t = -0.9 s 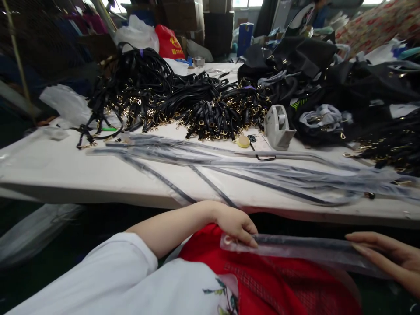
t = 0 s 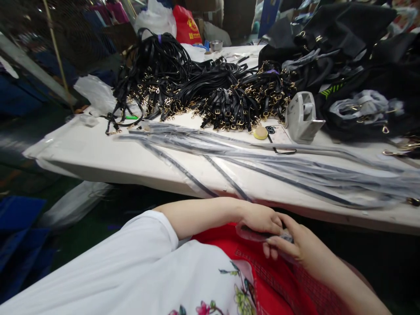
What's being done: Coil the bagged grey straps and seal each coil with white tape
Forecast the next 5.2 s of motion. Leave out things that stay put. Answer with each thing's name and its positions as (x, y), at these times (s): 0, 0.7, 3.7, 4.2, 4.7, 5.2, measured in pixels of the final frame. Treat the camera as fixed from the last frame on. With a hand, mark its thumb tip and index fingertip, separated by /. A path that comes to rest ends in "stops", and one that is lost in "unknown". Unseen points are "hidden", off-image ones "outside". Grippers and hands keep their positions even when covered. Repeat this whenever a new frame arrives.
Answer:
grey strap in clear plastic sleeve: (279, 236) (289, 234) (273, 163) (302, 216) (288, 176) (291, 218)
left hand: (285, 240)/(283, 252) (286, 233)/(271, 239) (278, 158)/(288, 152) (317, 216)/(299, 233) (303, 177)/(300, 170) (295, 248)/(275, 223)
right hand: (268, 236)/(265, 223) (301, 233)/(293, 228) unknown

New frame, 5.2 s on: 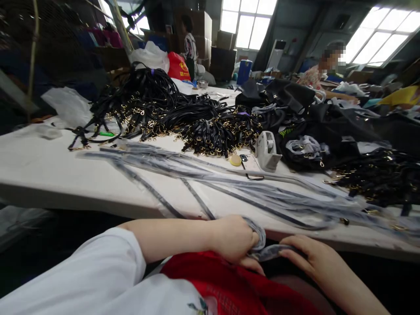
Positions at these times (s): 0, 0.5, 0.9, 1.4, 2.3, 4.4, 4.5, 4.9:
grey strap in clear plastic sleeve: (260, 242) (264, 238) (264, 237) (254, 221) (251, 228) hidden (244, 248) (241, 284)
white paper tape strip: hidden hidden hidden hidden hidden (339, 172) (337, 178) (276, 243)
left hand: (263, 275)/(246, 250) (265, 210)/(276, 245) (263, 209)/(267, 231) (266, 204)/(264, 200) (273, 206)/(265, 213) unknown
right hand: (279, 251)/(277, 252) (276, 238)/(256, 242) (269, 237)/(262, 233) (273, 232)/(266, 236) (271, 250)/(261, 236) (340, 180)/(336, 180) (336, 185)/(332, 184) (286, 259)/(285, 261)

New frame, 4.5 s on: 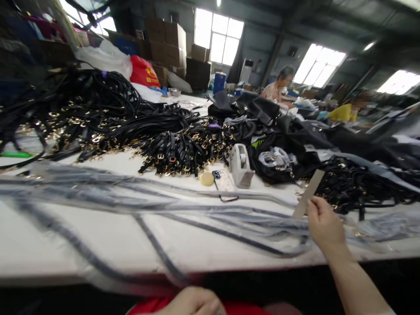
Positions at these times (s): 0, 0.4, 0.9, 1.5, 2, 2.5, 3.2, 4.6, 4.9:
grey strap in clear plastic sleeve: (217, 310) outside outside outside outside outside outside (216, 287) (212, 250)
white paper tape strip: (309, 193) (255, 292) outside outside outside outside outside (226, 264) (218, 234)
left hand: (227, 301)/outside outside outside outside outside outside outside (229, 261)/(232, 264) (224, 228)/(226, 234)
right hand: (310, 202)/(306, 199) outside outside outside outside outside outside (251, 298)/(248, 269) (273, 223)/(270, 217)

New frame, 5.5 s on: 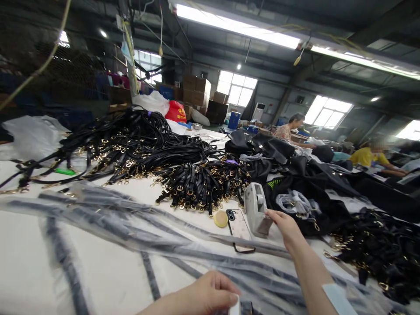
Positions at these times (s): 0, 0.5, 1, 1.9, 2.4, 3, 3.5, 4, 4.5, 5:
grey strap in clear plastic sleeve: (241, 309) outside outside outside outside outside outside outside outside outside
white paper tape strip: (234, 305) (234, 313) outside outside outside outside (223, 296) (223, 296) (227, 311) (231, 298)
left hand: (240, 304)/(241, 304) (241, 304)/(244, 307) outside outside outside (242, 312)/(243, 313) (233, 291)/(235, 292) (233, 290)/(236, 291) outside/(235, 307) (241, 307)/(241, 291)
right hand: (267, 210)/(265, 214) (270, 225)/(271, 234) (283, 238)/(283, 243) outside outside outside (274, 215)/(275, 220) (275, 229)/(277, 237) (279, 236)/(281, 243) outside

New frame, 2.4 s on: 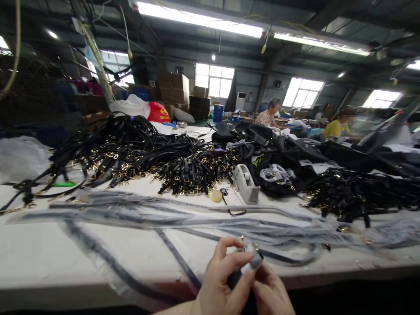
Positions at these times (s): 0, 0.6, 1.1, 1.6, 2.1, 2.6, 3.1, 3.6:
grey strap in clear plastic sleeve: (245, 266) (231, 264) (222, 255) (222, 253) (226, 261) (229, 250) (226, 253) (236, 256)
white paper tape strip: (249, 251) (229, 250) (221, 239) (221, 239) (224, 244) (225, 235) (224, 240) (233, 253)
left hand: (248, 279)/(254, 263) (232, 236)/(235, 243) (227, 232)/(230, 237) (227, 232)/(231, 237) (228, 245)/(230, 242) (231, 236)/(232, 232) (229, 235)/(232, 239) (237, 255)/(242, 246)
right hand: (249, 277)/(241, 262) (259, 256)/(251, 253) (255, 185)/(257, 188) (258, 194)/(260, 200) (262, 199)/(263, 204) (246, 251)/(246, 260) (229, 254)/(234, 271) (232, 259)/(232, 262)

